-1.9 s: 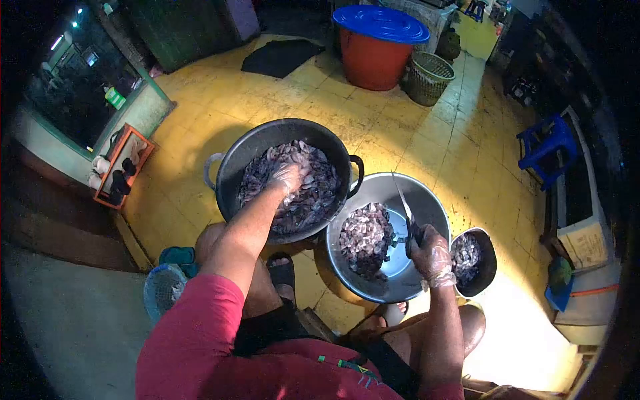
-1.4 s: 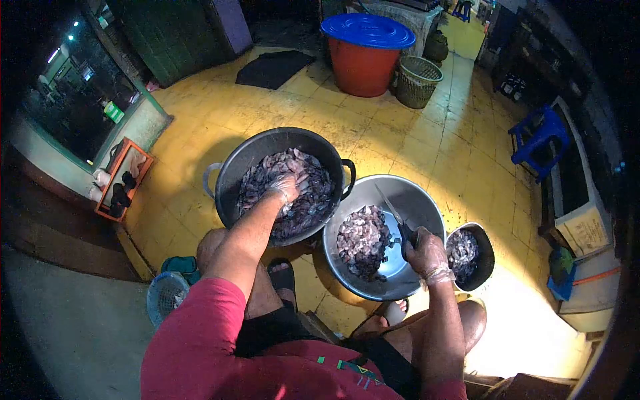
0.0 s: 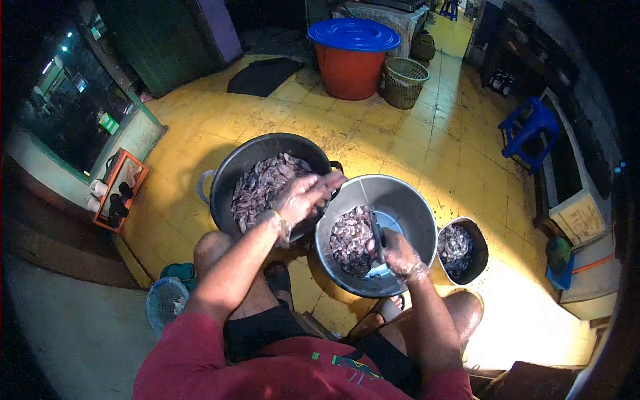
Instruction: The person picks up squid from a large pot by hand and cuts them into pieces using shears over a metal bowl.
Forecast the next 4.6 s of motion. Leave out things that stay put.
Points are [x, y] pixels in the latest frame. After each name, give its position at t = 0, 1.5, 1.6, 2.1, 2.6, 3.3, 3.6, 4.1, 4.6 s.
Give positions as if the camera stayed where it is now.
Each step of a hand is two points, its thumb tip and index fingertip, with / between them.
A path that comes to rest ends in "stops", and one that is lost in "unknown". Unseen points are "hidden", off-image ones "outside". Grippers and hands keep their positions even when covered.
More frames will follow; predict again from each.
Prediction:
black-handled metal shears: [375, 228] [366, 229] [366, 230] [363, 233] [366, 231] [367, 229] [362, 234] [373, 226] [360, 234]
purplish raw squid: [331, 182] [349, 202] [351, 208] [343, 198] [353, 207] [341, 194] [344, 198] [347, 207] [347, 203]
left hand: [327, 190]/[336, 179] [338, 201]/[338, 195] [341, 208]/[343, 202] [338, 198]/[334, 194] [345, 211]/[343, 205] [338, 195]/[336, 189] [341, 198]/[337, 198] [346, 206]/[349, 200] [344, 201]/[340, 199]
right hand: [366, 244]/[377, 244] [358, 256]/[367, 255] [358, 256]/[367, 255] [355, 256]/[360, 253] [354, 255]/[366, 257] [358, 254]/[365, 252] [353, 256]/[365, 258] [359, 248]/[370, 253] [350, 256]/[364, 259]

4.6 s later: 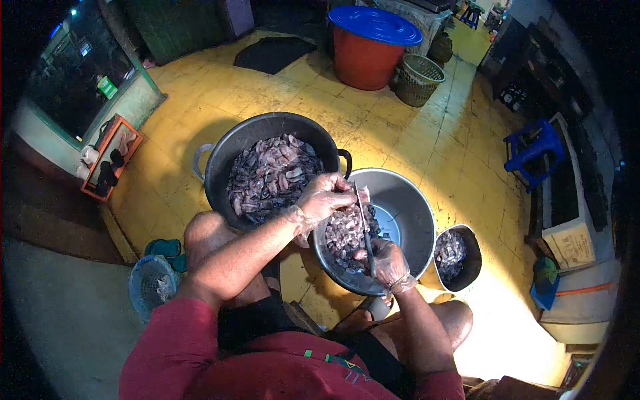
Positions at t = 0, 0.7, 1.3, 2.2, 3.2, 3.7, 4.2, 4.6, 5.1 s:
black-handled metal shears: [366, 231] [370, 231] [387, 227] [380, 230] [371, 230] [370, 232] [367, 231] [400, 217] [390, 218]
purplish raw squid: hidden hidden hidden [310, 163] [359, 203] [356, 193] [363, 205] [367, 235] hidden
left hand: [355, 195]/[351, 193] [362, 227]/[358, 225] [293, 181]/[293, 179] [318, 165]/[313, 164] [354, 205]/[352, 199] [353, 194]/[347, 191] [356, 211]/[353, 206] [356, 244]/[369, 239] [301, 171]/[302, 164]
right hand: [353, 253]/[366, 258] [359, 250]/[369, 258] [374, 239]/[391, 242] [371, 242]/[385, 244] [357, 254]/[361, 259] [363, 252]/[361, 258] [352, 254]/[362, 256] [383, 230]/[387, 239] [377, 232]/[380, 241]

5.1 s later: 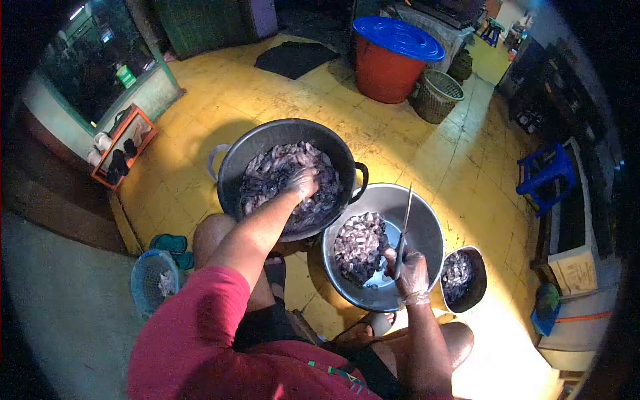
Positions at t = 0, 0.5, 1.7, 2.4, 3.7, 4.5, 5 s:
black-handled metal shears: [403, 237] [389, 240] [392, 241] [382, 247] [400, 240] [400, 238] [379, 248]
purplish raw squid: hidden [335, 168] [372, 205] [376, 220] [378, 243] hidden hidden
left hand: [316, 181]/[317, 174] [342, 171]/[340, 171] [365, 207]/[364, 201] [366, 224]/[367, 219] [376, 244]/[380, 238] [296, 192]/[297, 186] [362, 201]/[369, 193]
right hand: [389, 250]/[391, 258] [377, 258]/[384, 261] [380, 259]/[381, 271] [367, 268]/[372, 275] [383, 255]/[387, 262] [385, 255]/[390, 260] [366, 268]/[372, 270]

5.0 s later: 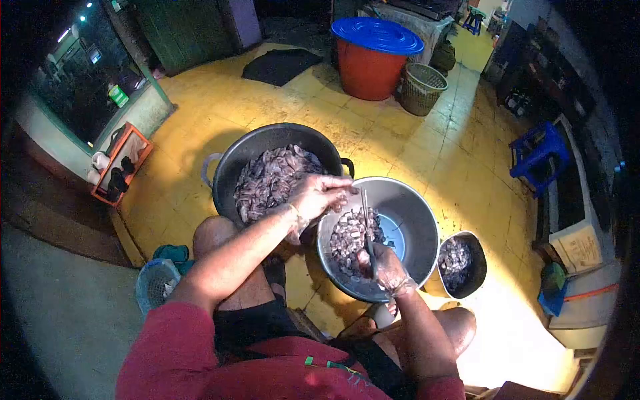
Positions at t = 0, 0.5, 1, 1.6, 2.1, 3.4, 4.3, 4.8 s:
black-handled metal shears: [368, 236] [367, 235] [376, 230] [367, 238] [393, 227] [386, 231] [368, 234] [365, 237]
purplish raw squid: [344, 194] [354, 204] [352, 200] [357, 212] hidden hidden hidden hidden
purplish raw squid: hidden hidden hidden hidden hidden [326, 177] [356, 214] [356, 207]
left hand: [346, 192]/[352, 184] [353, 204]/[350, 200] [352, 199]/[348, 195] [355, 214]/[350, 209] [350, 225]/[353, 219] [327, 177]/[333, 170] [354, 217]/[351, 213] [354, 210]/[349, 209]
right hand: [356, 256]/[364, 259] [354, 259]/[363, 259] [364, 249]/[369, 260] [354, 261]/[363, 262] [377, 240]/[383, 247] [372, 244]/[374, 248] [356, 257]/[364, 259] [352, 259]/[360, 262]

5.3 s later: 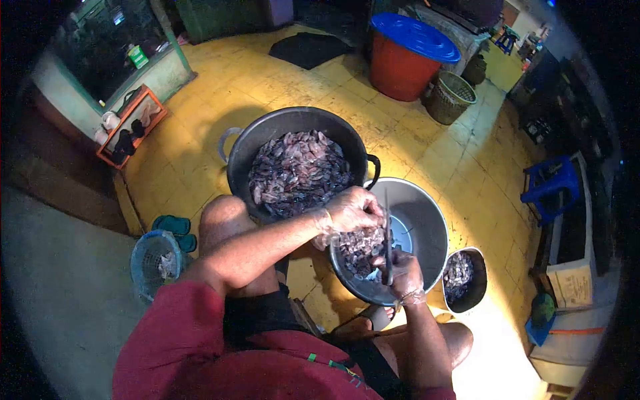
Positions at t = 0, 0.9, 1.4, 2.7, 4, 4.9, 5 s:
black-handled metal shears: [388, 241] [404, 232] [395, 234] [387, 239] [409, 232] [380, 244] [380, 245]
purplish raw squid: hidden hidden [358, 173] [384, 207] hidden hidden hidden
left hand: [379, 223]/[378, 218] [290, 185]/[291, 185] [365, 172]/[366, 166] [379, 208]/[378, 204] [283, 199]/[283, 193] [369, 200]/[375, 195] [370, 208]/[374, 201]
right hand: [372, 263]/[383, 264] [387, 250]/[394, 255] [380, 256]/[385, 263] [375, 259]/[379, 264] [393, 244]/[397, 255] [371, 264]/[375, 268] [370, 265]/[372, 266]

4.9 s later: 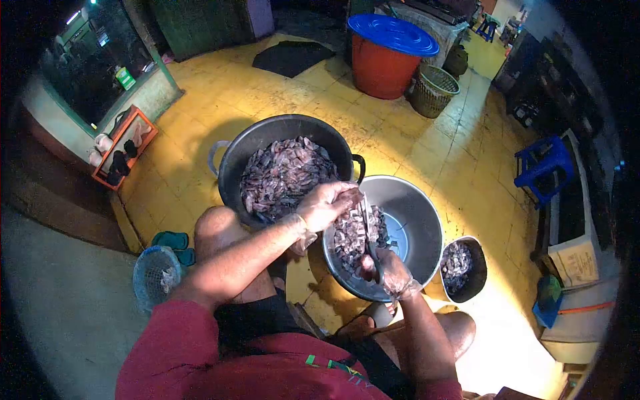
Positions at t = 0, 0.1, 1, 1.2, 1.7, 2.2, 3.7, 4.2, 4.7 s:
black-handled metal shears: [369, 240] [369, 241] [377, 235] [376, 234] [383, 234] [373, 236] [374, 238] [370, 241] [396, 230]
purplish raw squid: [351, 198] [353, 202] [364, 205] [360, 199] [364, 197] [368, 208] [361, 200] [364, 209] hidden
left hand: [353, 198]/[359, 193] [355, 206]/[359, 199] [361, 209]/[361, 203] [361, 201]/[361, 196] [360, 198]/[358, 193] [362, 210]/[360, 205] [359, 200]/[361, 195] [366, 210]/[364, 209] [363, 244]/[370, 243]
right hand: [361, 260]/[367, 264] [359, 261]/[364, 263] [363, 257]/[369, 262] [364, 257]/[374, 262] [370, 254]/[371, 258] [360, 260]/[368, 263] [362, 259]/[366, 259] [355, 263]/[364, 260] [381, 241]/[384, 250]

